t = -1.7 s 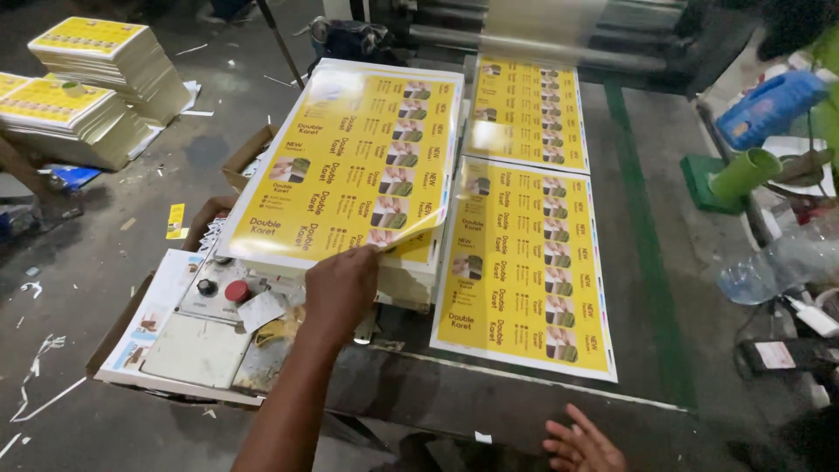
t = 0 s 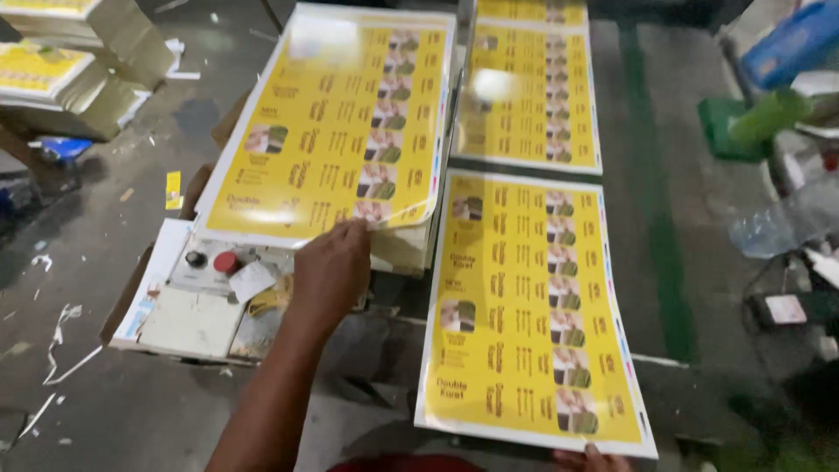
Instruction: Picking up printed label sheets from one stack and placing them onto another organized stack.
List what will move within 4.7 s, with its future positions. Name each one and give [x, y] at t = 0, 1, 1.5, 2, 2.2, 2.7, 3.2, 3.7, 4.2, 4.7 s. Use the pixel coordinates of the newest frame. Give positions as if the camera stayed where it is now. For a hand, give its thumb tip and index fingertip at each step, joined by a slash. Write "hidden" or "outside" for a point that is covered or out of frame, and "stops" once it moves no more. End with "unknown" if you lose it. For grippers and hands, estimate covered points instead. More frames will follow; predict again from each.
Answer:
yellow printed label sheet: [524, 302] [532, 121] [532, 121] [532, 121] [532, 121] [532, 121] [532, 121] [532, 121] [532, 121] hidden
yellow printed label sheet: [338, 127] [409, 221] [495, 282] [537, 311] [528, 299] [523, 254] [534, 102] stops
yellow printed label sheet: hidden [256, 121] [256, 121] [350, 136] [342, 138] [338, 141] [429, 234] [520, 269] [543, 307] [523, 289]
yellow printed label sheet: hidden hidden hidden hidden hidden hidden [319, 112] [319, 112] [348, 129] [359, 153]
left hand: [361, 241]/[358, 237] [496, 346]/[494, 314] [385, 258]/[371, 212] [372, 253]/[367, 240] [368, 255]/[366, 236] [360, 251]/[359, 227] [494, 369]/[492, 334] [389, 254]/[364, 210] [368, 244]/[366, 223] [379, 275]/[379, 251]
right hand: [590, 451]/[587, 433] [516, 346]/[509, 323] unknown

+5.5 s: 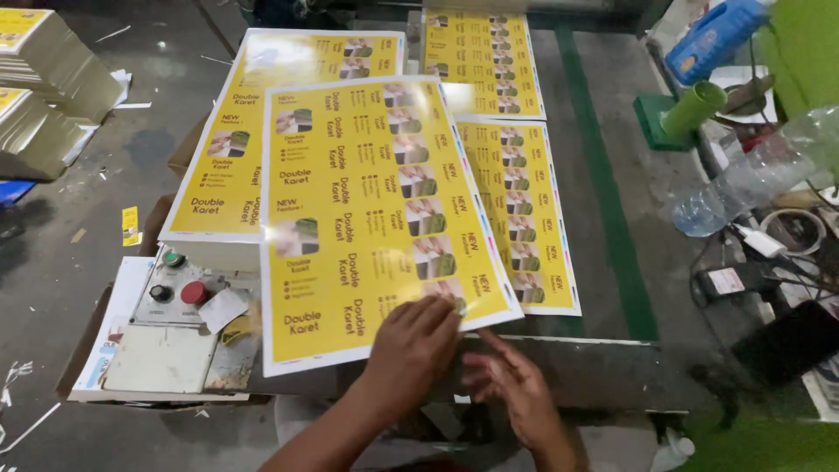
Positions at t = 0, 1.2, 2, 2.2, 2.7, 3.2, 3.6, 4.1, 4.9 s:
yellow printed label sheet: [378, 216] [515, 298] [486, 239] [484, 106] stops
yellow printed label sheet: [269, 111] [317, 149] [307, 173] [312, 168] [407, 227] [494, 277] [520, 295] [494, 259] [479, 110]
yellow printed label sheet: hidden hidden hidden hidden [292, 130] [292, 130] [317, 144] [317, 166] [397, 242]
left hand: [458, 337]/[456, 314] [346, 254]/[339, 234] [346, 271]/[344, 253] [351, 271]/[350, 250] [489, 365]/[479, 324] [364, 270]/[335, 227] [343, 265]/[338, 245] [357, 273]/[357, 254] [498, 385]/[488, 344]
right hand: [493, 365]/[483, 334] [602, 440]/[599, 425] [560, 343]/[552, 340] [559, 344]/[562, 328] [507, 352]/[497, 334] [597, 415]/[588, 399] [610, 441]/[602, 429] [573, 380]/[564, 376] [518, 359]/[511, 339]

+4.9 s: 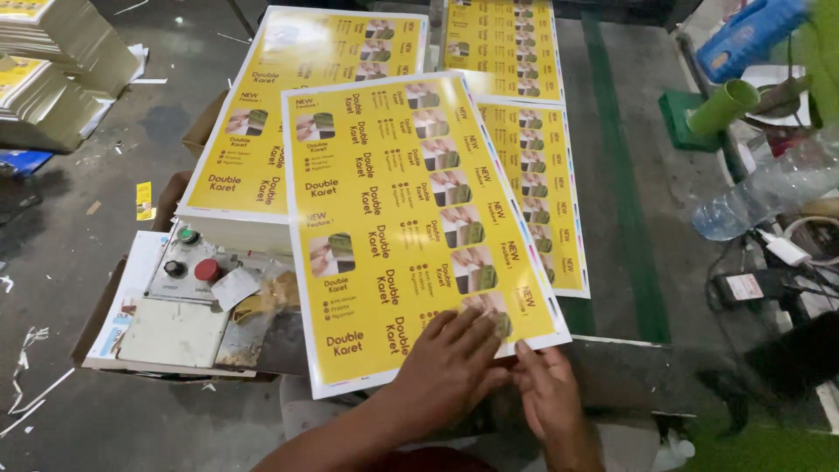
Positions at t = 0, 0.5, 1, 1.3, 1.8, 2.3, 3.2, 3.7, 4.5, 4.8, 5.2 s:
yellow printed label sheet: [413, 226] [508, 277] [526, 302] [513, 285] [505, 233] [497, 35] stops
yellow printed label sheet: [282, 105] [282, 105] [344, 114] [348, 124] [341, 145] [420, 225] [531, 304] [508, 281] [529, 183] stops
yellow printed label sheet: hidden hidden hidden hidden hidden [284, 109] [330, 132] [335, 153] [388, 203] [436, 232] [523, 289]
left hand: [505, 374]/[496, 333] [373, 255]/[340, 208] [354, 240]/[352, 231] [367, 252]/[365, 242] [371, 262]/[371, 250] [503, 381]/[500, 337] [349, 251]/[345, 230] [368, 263]/[364, 244] [467, 333]/[464, 312] [474, 344]/[464, 300] [369, 257]/[338, 206]
right hand: [525, 350]/[518, 330] [614, 418]/[609, 399] [613, 441]/[614, 423] [598, 426]/[597, 408] [579, 362]/[575, 350] [517, 363]/[507, 338] [620, 447]/[619, 428] [585, 427]/[579, 419] [515, 367]/[505, 343] [555, 357]/[546, 345] [611, 407]/[612, 385]

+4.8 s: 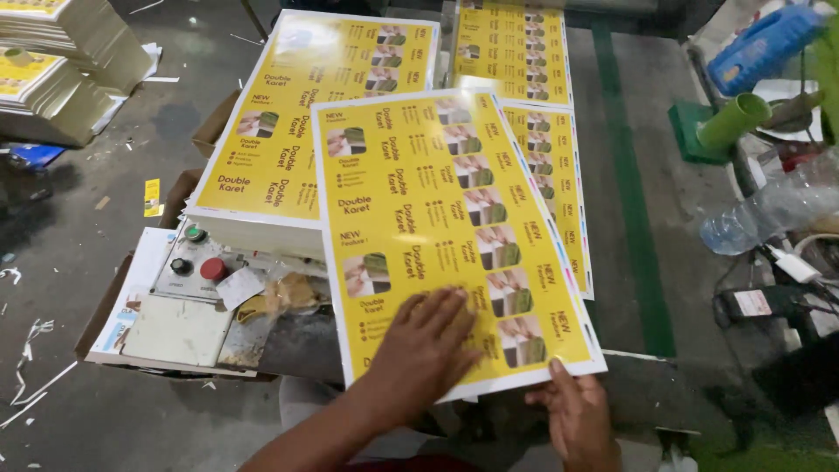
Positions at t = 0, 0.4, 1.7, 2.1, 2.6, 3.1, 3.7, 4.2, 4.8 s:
yellow printed label sheet: [446, 243] [529, 300] [469, 48] [469, 48] [469, 48] [469, 48] hidden hidden hidden
yellow printed label sheet: [308, 111] [308, 111] [338, 174] [413, 224] [485, 268] [528, 293] [505, 278] [476, 55] [476, 55]
yellow printed label sheet: hidden hidden hidden [267, 135] [267, 135] [324, 125] [344, 136] [329, 159] [396, 249]
left hand: [478, 354]/[469, 308] [374, 262]/[345, 211] [377, 286]/[376, 264] [487, 351]/[482, 330] [397, 272]/[388, 246] [360, 268]/[358, 239] [361, 266]/[360, 244] [380, 283]/[384, 255] [476, 333]/[464, 293]
right hand: [558, 368]/[549, 355] [613, 420]/[614, 397] [588, 374]/[582, 373] [531, 355]/[522, 336] unknown

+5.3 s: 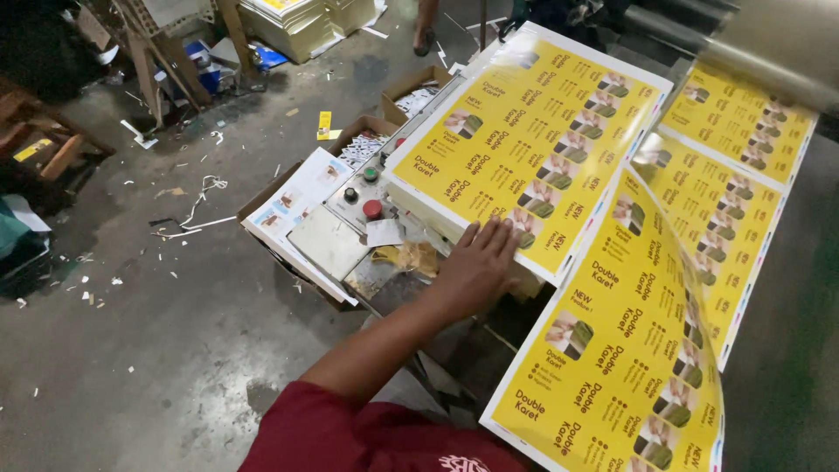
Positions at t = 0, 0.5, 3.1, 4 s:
yellow printed label sheet: [614, 357] [622, 391] [723, 185] [723, 185]
yellow printed label sheet: [531, 144] [557, 156] [628, 369] [816, 172]
yellow printed label sheet: hidden hidden [545, 152] [563, 195]
left hand: [518, 277]/[516, 235] [526, 252]/[532, 235] [512, 252]/[519, 234] [514, 309]/[536, 288]

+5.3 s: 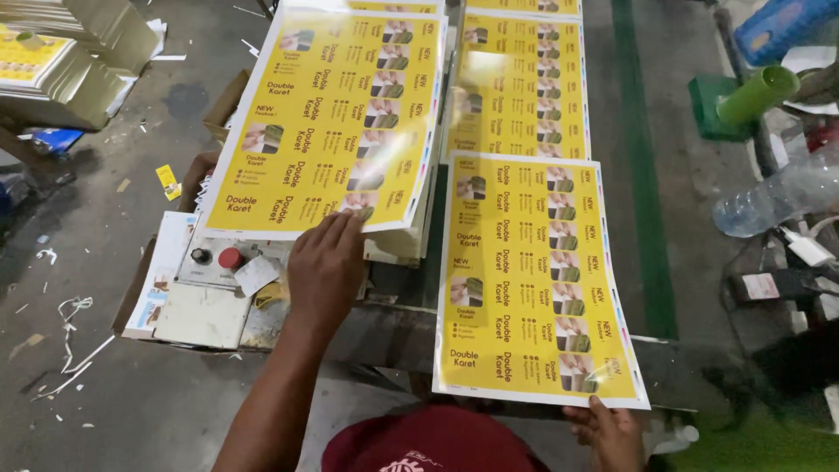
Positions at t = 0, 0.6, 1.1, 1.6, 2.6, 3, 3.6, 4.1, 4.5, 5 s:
yellow printed label sheet: [531, 273] [517, 237] [529, 52] [529, 52] [529, 52] [529, 52] [529, 52] [529, 52] [529, 52] hidden
yellow printed label sheet: [341, 121] [340, 138] [379, 183] [456, 226] [518, 267] [514, 221] [524, 81] stops
yellow printed label sheet: hidden hidden [276, 96] [276, 96] [336, 133] [341, 140] [413, 203] [497, 234] [530, 268] [512, 263]
yellow printed label sheet: hidden hidden hidden hidden hidden hidden [309, 105] [309, 105] [340, 114] [328, 141]
left hand: [357, 242]/[356, 215] [375, 255]/[376, 232] [448, 306]/[448, 283] [442, 287]/[432, 254] [380, 248]/[380, 223] [384, 254]/[383, 232] [485, 337]/[485, 315] [403, 246]/[390, 213] [378, 246]/[369, 219] [377, 251]/[374, 230]
right hand: [597, 400]/[592, 396] [568, 345]/[566, 340] [533, 343]/[528, 323] [561, 341]/[552, 334] [588, 394]/[584, 393] [577, 331]/[572, 327] [512, 347]/[503, 329] [583, 369]/[577, 358] [605, 401]/[604, 393] [588, 394]/[581, 393]

